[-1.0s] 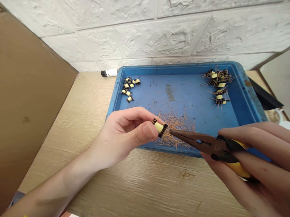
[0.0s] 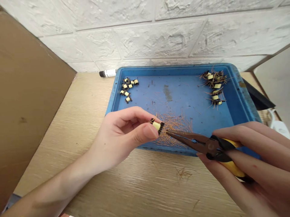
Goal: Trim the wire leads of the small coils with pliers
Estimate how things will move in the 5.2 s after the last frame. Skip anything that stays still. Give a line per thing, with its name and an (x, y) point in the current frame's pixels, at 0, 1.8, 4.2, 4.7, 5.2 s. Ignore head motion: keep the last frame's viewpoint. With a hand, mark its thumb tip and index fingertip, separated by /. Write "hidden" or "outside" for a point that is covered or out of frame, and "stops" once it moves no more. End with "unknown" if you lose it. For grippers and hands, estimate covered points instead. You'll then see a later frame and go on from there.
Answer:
needle-nose pliers with yellow and black handles: (214, 148) (201, 158) hidden (217, 141) (214, 136)
small yellow and black coil: (157, 126) (151, 131) (148, 146) (155, 103) (158, 120)
left hand: (174, 127)/(162, 126) (156, 126)/(161, 138) unknown
right hand: (204, 151)/(220, 165) (198, 162)/(202, 177) unknown

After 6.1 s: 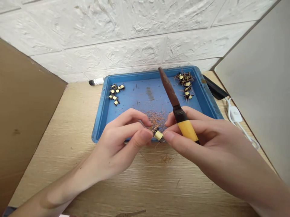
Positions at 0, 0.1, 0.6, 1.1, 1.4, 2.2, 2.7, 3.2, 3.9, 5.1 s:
needle-nose pliers with yellow and black handles: (178, 110) (179, 109) (169, 114) (170, 120) (172, 122) (173, 125) (173, 125) (177, 121) (185, 122) (185, 129)
small yellow and black coil: (159, 136) (160, 135) (150, 128) (139, 121) (139, 122) (133, 119) (130, 120) (148, 133) (152, 134) (132, 124)
left hand: (152, 130)/(150, 147) (149, 123)/(149, 146) (161, 132)/(154, 144) (139, 111)/(143, 125) (137, 113)/(139, 126) (131, 109)/(134, 126) (130, 109)/(134, 126) (150, 123)/(150, 137) (155, 128)/(149, 144) (136, 122)/(135, 133)
right hand: (164, 129)/(169, 152) (166, 129)/(173, 151) (158, 133)/(164, 152) (166, 126)/(170, 138) (166, 129)/(172, 143) (168, 129)/(178, 146) (166, 130)/(179, 145) (155, 138)/(157, 139) (160, 136)/(155, 138) (181, 136)/(185, 149)

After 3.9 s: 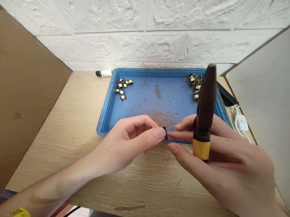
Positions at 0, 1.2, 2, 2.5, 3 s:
needle-nose pliers with yellow and black handles: (203, 125) (196, 132) (186, 139) (186, 142) (185, 146)
small yellow and black coil: (164, 133) (146, 122) (148, 125) (142, 124) (138, 118)
left hand: (169, 128)/(160, 143) (153, 120)/(145, 130) (159, 130)/(146, 135) (151, 124)/(141, 136) (149, 115)/(143, 133)
right hand: (171, 136)/(167, 138) (191, 138)/(194, 151) (184, 141)/(192, 157) unknown

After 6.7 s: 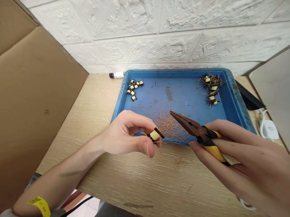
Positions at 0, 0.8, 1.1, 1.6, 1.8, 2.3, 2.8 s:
needle-nose pliers with yellow and black handles: (202, 133) (204, 141) (205, 141) (204, 144) (207, 150) (213, 157) (223, 155)
small yellow and black coil: (155, 135) (166, 149) (170, 162) (175, 171) (176, 171) (177, 172) (172, 167)
left hand: (175, 161)/(156, 152) (161, 142)/(176, 146) (160, 155)/(184, 156) (164, 165)/(188, 157) unknown
right hand: (196, 141)/(206, 162) (184, 149)/(184, 167) (183, 150)/(185, 168) (182, 149)/(185, 167) (187, 152)/(196, 178) (186, 156)/(188, 175) (192, 161)/(195, 177)

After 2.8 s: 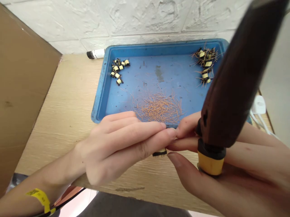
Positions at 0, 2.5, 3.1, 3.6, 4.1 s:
needle-nose pliers with yellow and black handles: (217, 133) (196, 122) (217, 110) (202, 114) (198, 110)
small yellow and black coil: (159, 151) (159, 147) (159, 139) (160, 139) (160, 144)
left hand: (145, 147)/(174, 133) (152, 147)/(159, 149) (171, 157)/(152, 151) (178, 161)/(163, 155) unknown
right hand: (181, 143)/(184, 161) (164, 142)/(177, 161) (172, 136)/(169, 139) (163, 138)/(163, 142) (166, 140)/(172, 164)

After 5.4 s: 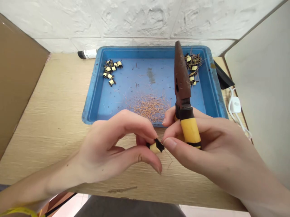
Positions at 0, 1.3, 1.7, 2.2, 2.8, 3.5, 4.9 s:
needle-nose pliers with yellow and black handles: (184, 101) (181, 103) (182, 104) (183, 105) (183, 105) (182, 105) (195, 99)
small yellow and black coil: (156, 147) (156, 149) (158, 150) (158, 151) (159, 152) (159, 151) (154, 137)
left hand: (167, 163)/(155, 142) (154, 153)/(135, 169) (160, 154)/(138, 167) (160, 149)/(148, 165) (149, 150)/(153, 176) (147, 148)/(155, 171) (159, 131)/(145, 125)
right hand: (160, 136)/(165, 152) (163, 138)/(172, 156) (163, 137)/(173, 156) (164, 137)/(173, 156) (168, 139)/(177, 160) (166, 138)/(171, 158) (161, 129)/(161, 149)

